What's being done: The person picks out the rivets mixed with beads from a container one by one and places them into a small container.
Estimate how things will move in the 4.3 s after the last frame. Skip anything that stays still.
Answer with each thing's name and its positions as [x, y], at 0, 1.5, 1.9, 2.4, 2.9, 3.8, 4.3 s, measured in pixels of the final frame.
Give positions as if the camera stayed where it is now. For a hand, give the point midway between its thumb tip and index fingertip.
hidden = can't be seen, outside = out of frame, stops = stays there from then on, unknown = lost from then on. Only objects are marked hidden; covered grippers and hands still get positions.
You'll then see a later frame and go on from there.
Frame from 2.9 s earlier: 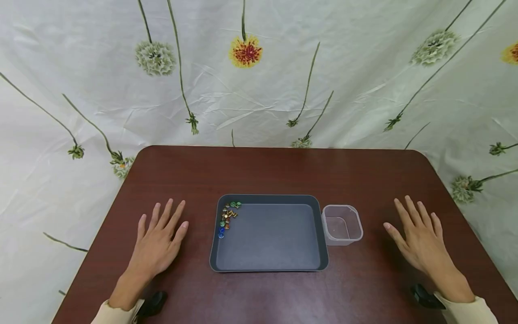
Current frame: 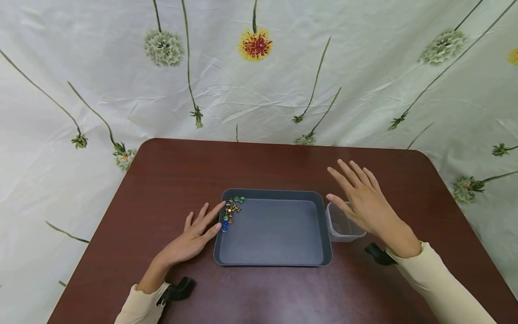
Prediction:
right hand: [318, 183] [256, 193] [242, 199] [235, 204] [231, 207] [227, 212] [228, 211]

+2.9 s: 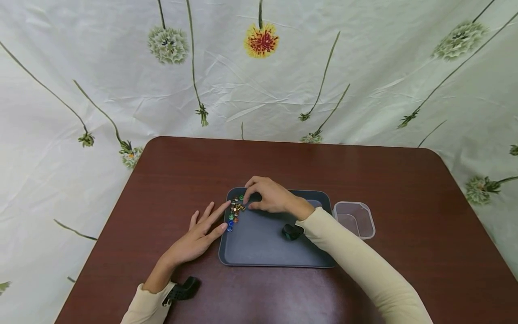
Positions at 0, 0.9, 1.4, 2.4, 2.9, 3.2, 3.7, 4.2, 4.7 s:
small gold rivet: [243, 209] [243, 211] [245, 210] [247, 202] [259, 191] [267, 190] [283, 189] [318, 193] [338, 201]
right hand: [236, 206] [232, 211] [233, 210] [237, 202] [249, 191] [257, 190] [274, 190] [308, 195] [327, 203]

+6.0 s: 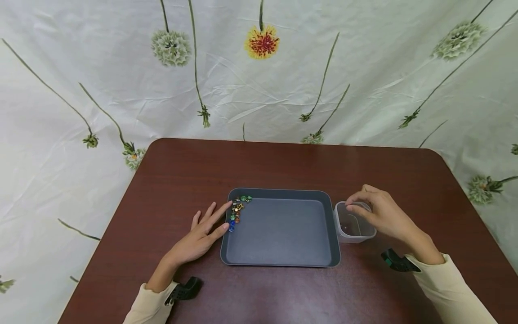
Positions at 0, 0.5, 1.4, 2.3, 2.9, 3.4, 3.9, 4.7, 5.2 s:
right hand: [336, 208] [328, 204] [291, 204] [257, 204] [239, 207] [233, 206] [233, 208] stops

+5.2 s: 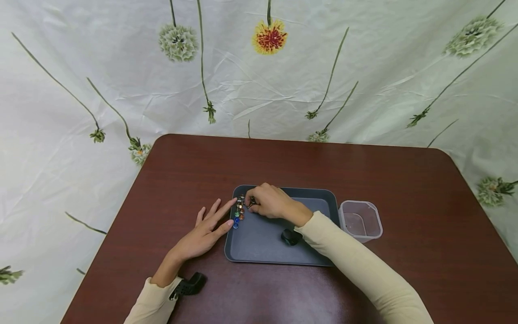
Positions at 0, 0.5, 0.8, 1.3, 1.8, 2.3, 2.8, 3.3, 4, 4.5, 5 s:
small gold rivet: [248, 207] [248, 206] [252, 204] [259, 201] [273, 201] [303, 201] [328, 201] [341, 204] [352, 203] [353, 203] [355, 231]
right hand: [237, 208] [238, 206] [241, 204] [249, 202] [262, 202] [292, 204] [318, 204] [332, 207] [342, 205] stops

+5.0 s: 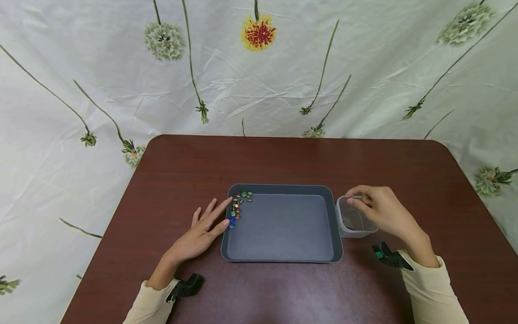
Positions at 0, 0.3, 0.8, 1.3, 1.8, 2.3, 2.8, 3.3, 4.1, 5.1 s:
small gold rivet: [248, 200] [248, 200] [248, 200] [248, 200] [248, 200] [248, 200] [248, 200] [248, 203] [247, 206] [262, 199]
right hand: [336, 201] [332, 202] [314, 200] [291, 196] [265, 197] [247, 200] [237, 200] [237, 205] [236, 207] [251, 200]

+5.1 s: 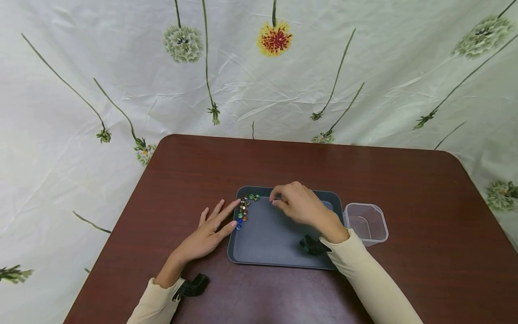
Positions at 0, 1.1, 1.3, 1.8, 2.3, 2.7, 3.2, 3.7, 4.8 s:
small gold rivet: [271, 202] [340, 198] [350, 202] [364, 202] [370, 203] [373, 203] [360, 231] [360, 231] hidden
right hand: [260, 202] [329, 201] [337, 205] [351, 204] [359, 206] [360, 205] [361, 205] [353, 206] [315, 207]

